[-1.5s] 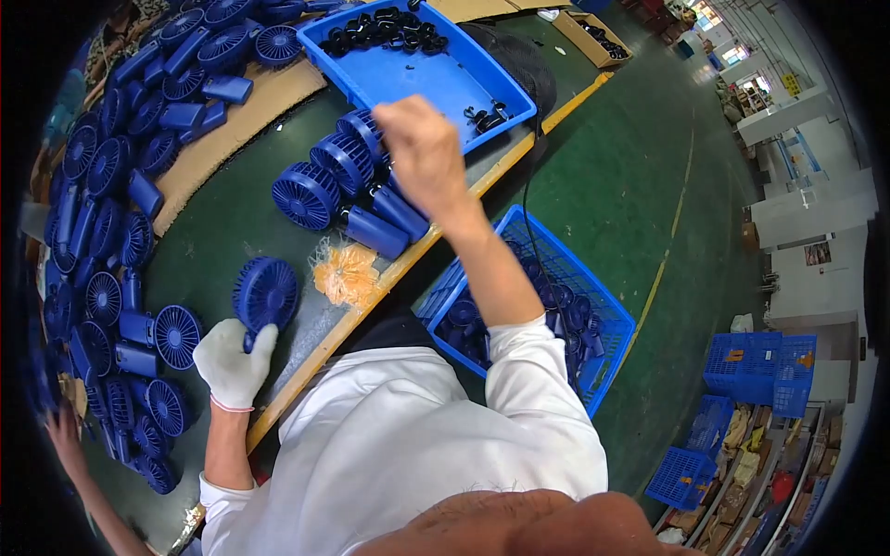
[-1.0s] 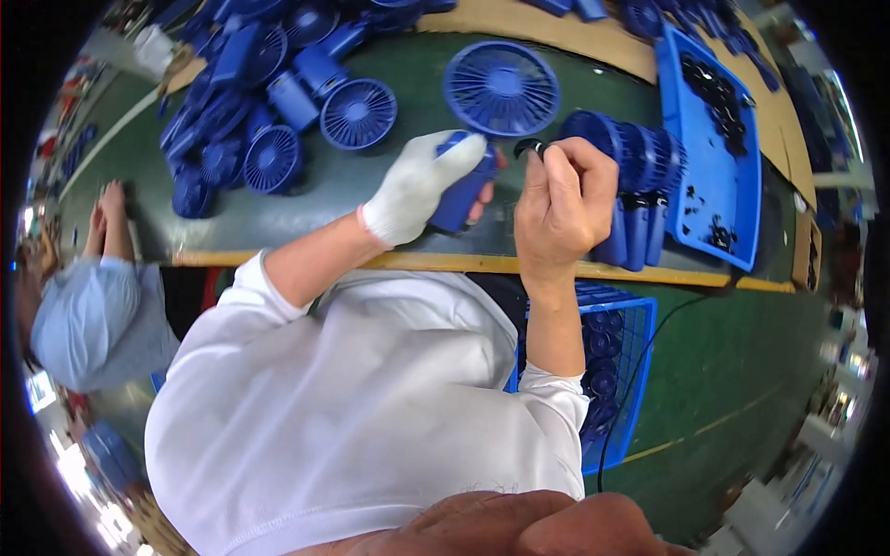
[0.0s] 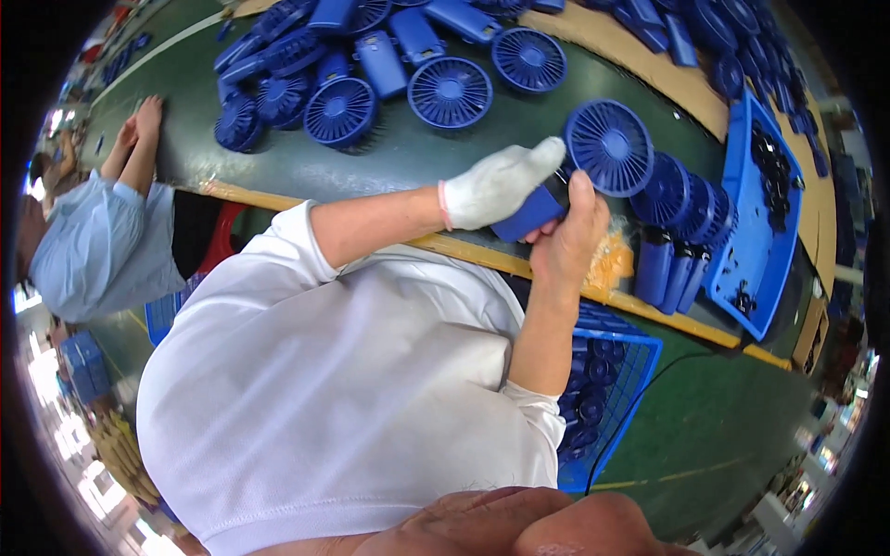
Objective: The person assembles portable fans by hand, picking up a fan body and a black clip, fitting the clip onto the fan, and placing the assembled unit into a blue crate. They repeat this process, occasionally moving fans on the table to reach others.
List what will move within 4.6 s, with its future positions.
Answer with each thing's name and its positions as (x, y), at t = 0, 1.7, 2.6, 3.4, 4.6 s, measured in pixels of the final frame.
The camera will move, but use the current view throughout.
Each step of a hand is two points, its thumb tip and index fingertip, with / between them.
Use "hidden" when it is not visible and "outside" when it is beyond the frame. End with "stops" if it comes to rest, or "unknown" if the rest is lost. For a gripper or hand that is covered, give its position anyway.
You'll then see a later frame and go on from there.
blue handheld fan: (659, 222) (659, 222) (659, 222) (659, 222) (616, 339)
blue handheld fan: (581, 170) (662, 229) (662, 229) (662, 229) (591, 333)
blue handheld fan: hidden (483, 157) (502, 112) (563, 186) (529, 319)
black plastic clip: (559, 182) hidden (666, 236) (666, 236) hidden
black plastic clip: hidden hidden (562, 217) (523, 195) hidden
left hand: (556, 145)/(544, 212) (467, 177)/(483, 133) (501, 144)/(505, 148) (544, 206)/(543, 216) (510, 180)/(515, 155)
right hand: (580, 171)/(547, 168) (712, 233)/(726, 242) (556, 236)/(575, 216) (572, 200)/(528, 180) (520, 347)/(548, 347)

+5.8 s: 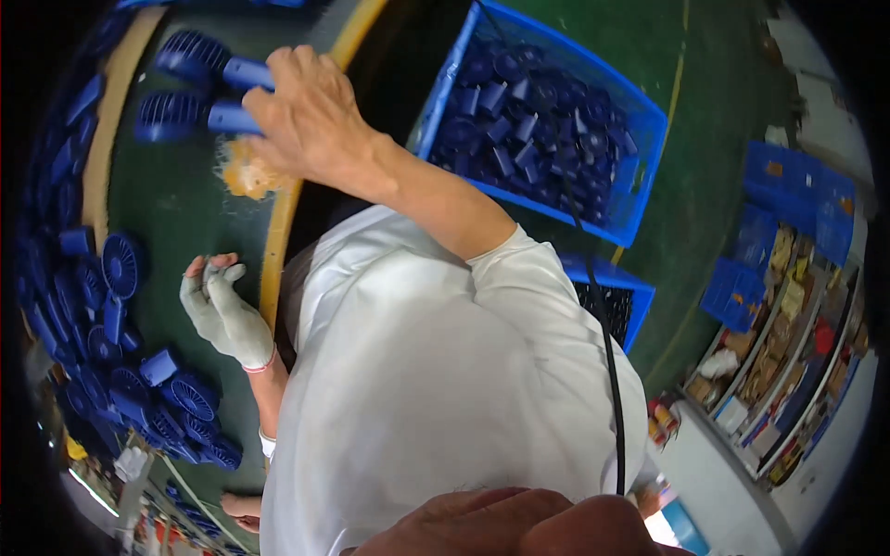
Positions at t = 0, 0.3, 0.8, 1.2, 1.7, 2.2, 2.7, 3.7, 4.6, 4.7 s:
pair of blue handheld fans: (216, 95) (437, 134) hidden hidden hidden hidden hidden hidden hidden hidden
blue handheld fan: hidden hidden (111, 279) (120, 286) (187, 220) (193, 252) (149, 287) (143, 305) (197, 32) (204, 24)
black plastic clip: hidden hidden hidden hidden outside (159, 247) (160, 280) hidden hidden hidden
left hand: (211, 274)/(200, 253) (211, 268)/(200, 252) (243, 256)/(223, 242) (152, 287)/(110, 296) (210, 238)/(171, 234) (209, 239)/(183, 239) (142, 316)/(157, 274) (156, 319)/(169, 298) (177, 355)/(150, 331) (173, 363)/(150, 337)
right hand: (264, 138)/(273, 107) (446, 190)/(464, 170) (513, 179)/(519, 172) (342, 42)/(343, 33) outside (178, 231)/(167, 225) (171, 259)/(173, 253) (172, 303)/(183, 275) (215, 46)/(230, 17) (219, 32)/(233, 5)

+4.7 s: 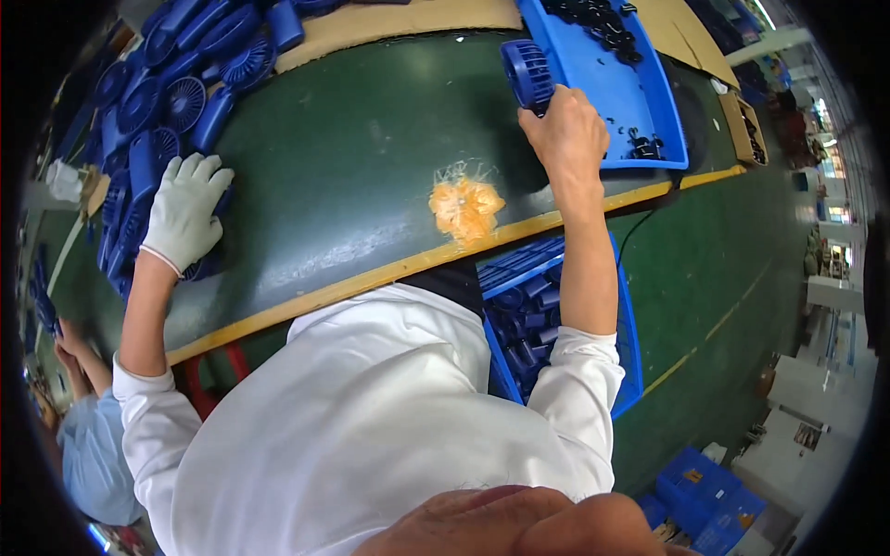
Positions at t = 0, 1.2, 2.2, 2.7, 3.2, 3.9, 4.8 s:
blue handheld fan: (209, 225) (327, 181) (366, 182) (348, 153) (332, 142) (298, 150) (393, 150)
black plastic clip: hidden hidden hidden (467, 149) (411, 161) (336, 182) hidden
left hand: (211, 209)/(226, 169) (312, 225)/(296, 175) (352, 212)/(337, 173) (335, 162)/(310, 175) (291, 151)/(341, 168) (290, 156)/(315, 172) (355, 152)/(389, 209)
right hand: (529, 110)/(552, 108) (622, 9)/(633, 20) (601, 52)/(594, 42) (455, 149)/(471, 151) (357, 173)/(377, 166) (330, 204)/(363, 193) (370, 164)/(373, 152)

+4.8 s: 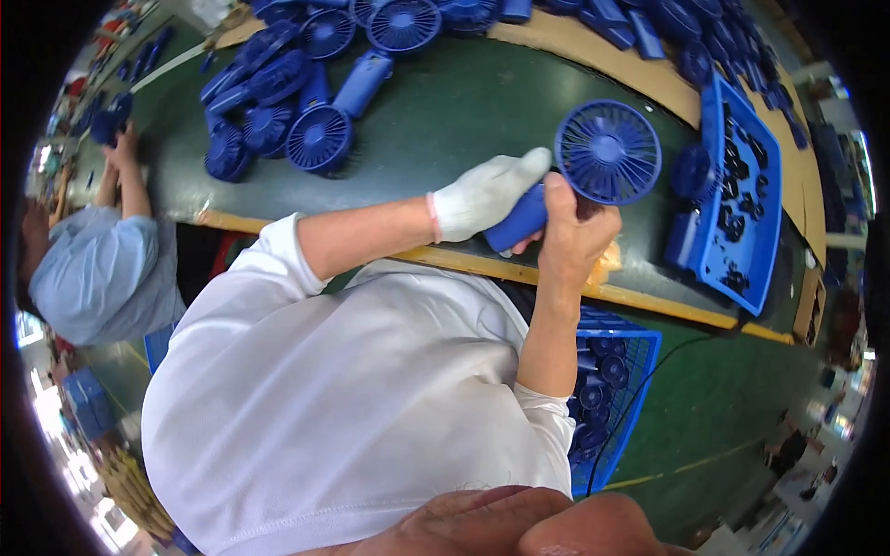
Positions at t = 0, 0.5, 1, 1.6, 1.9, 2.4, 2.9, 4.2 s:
blue handheld fan: (581, 174) (672, 164) (680, 184) stops
blue handheld fan: hidden (368, 32) (460, 114) (490, 161) (484, 161) (510, 112) (540, 147) (655, 164)
black plastic clip: hidden hidden hidden hidden hidden (605, 191) (509, 175) hidden
left hand: (542, 151)/(538, 215) (373, 64)/(334, 46) (435, 129)/(428, 95) (466, 167)/(463, 134) (462, 170)/(453, 144) (500, 145)/(505, 141) (535, 195)/(510, 186) (439, 41)/(416, 14)
right hand: (552, 171)/(554, 161) (656, 174)/(674, 180) (737, 192)/(741, 206) (738, 194)/(745, 189) (739, 201)/(729, 209) (597, 206)/(604, 192) (543, 182)/(521, 188) (634, 175)/(657, 182)

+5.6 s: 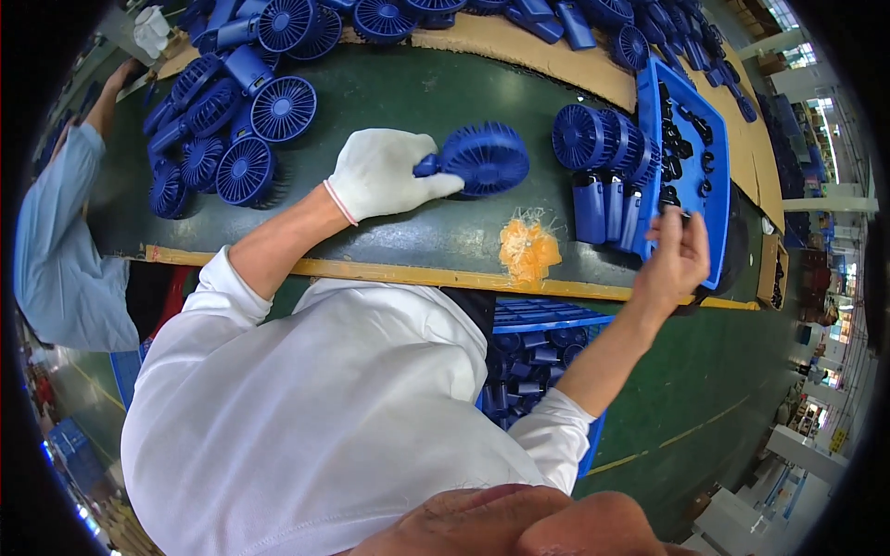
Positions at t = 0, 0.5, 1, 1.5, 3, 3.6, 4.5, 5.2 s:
blue handheld fan: (466, 161) (440, 118) (461, 141) (470, 159) (562, 154) stops
blue handheld fan: hidden hidden hidden hidden (436, 202) (387, 148) (455, 149) (491, 184)
black plastic clip: (670, 208) (502, 180) (440, 176) (449, 192) (559, 168) (559, 168) (559, 168) hidden
black plastic clip: hidden hidden hidden hidden hidden (497, 190) (427, 168) (480, 179)
left hand: (450, 184)/(419, 167) (441, 142)/(448, 155) (461, 185)/(442, 186) (440, 153)/(453, 208) (412, 224)/(408, 184) (369, 157)/(358, 178) (452, 179)/(439, 205) (452, 201)/(454, 211)
right hand: (666, 212)/(674, 205) (494, 194)/(501, 176) (464, 178)/(456, 191) (459, 170)/(450, 177) (691, 218)/(703, 208) (503, 201)/(505, 180) (452, 206)/(468, 199) (468, 205)/(492, 182)

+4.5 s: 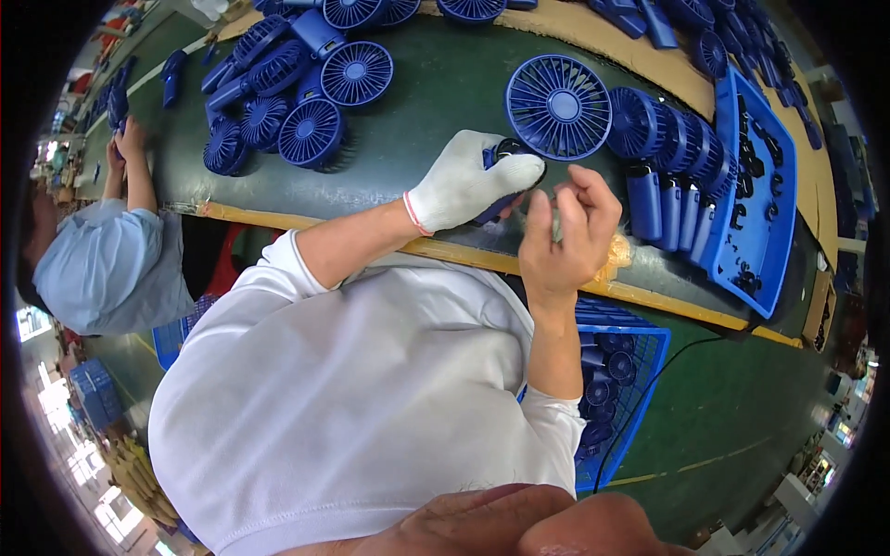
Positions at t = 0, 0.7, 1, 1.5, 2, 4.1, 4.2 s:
blue handheld fan: (542, 132) (575, 174) (613, 162) (617, 177) stops
blue handheld fan: hidden hidden outside (492, 54) (483, 200) (534, 148) (536, 149)
black plastic clip: (509, 149) (562, 167) (584, 176) (619, 192) stops
black plastic clip: hidden hidden hidden hidden (752, 250) (523, 167) (525, 168)
left hand: (535, 163)/(517, 188) (531, 186)/(530, 198) outside (457, 44)/(477, 16) (465, 210)/(466, 169) (500, 124)/(536, 187) (501, 124)/(537, 188)
right hand: (532, 192)/(550, 186) (547, 193)/(574, 173) (592, 188)/(612, 195) (743, 201)/(746, 213) (740, 244)/(742, 242) (671, 195)/(674, 186) (673, 192)/(674, 180)

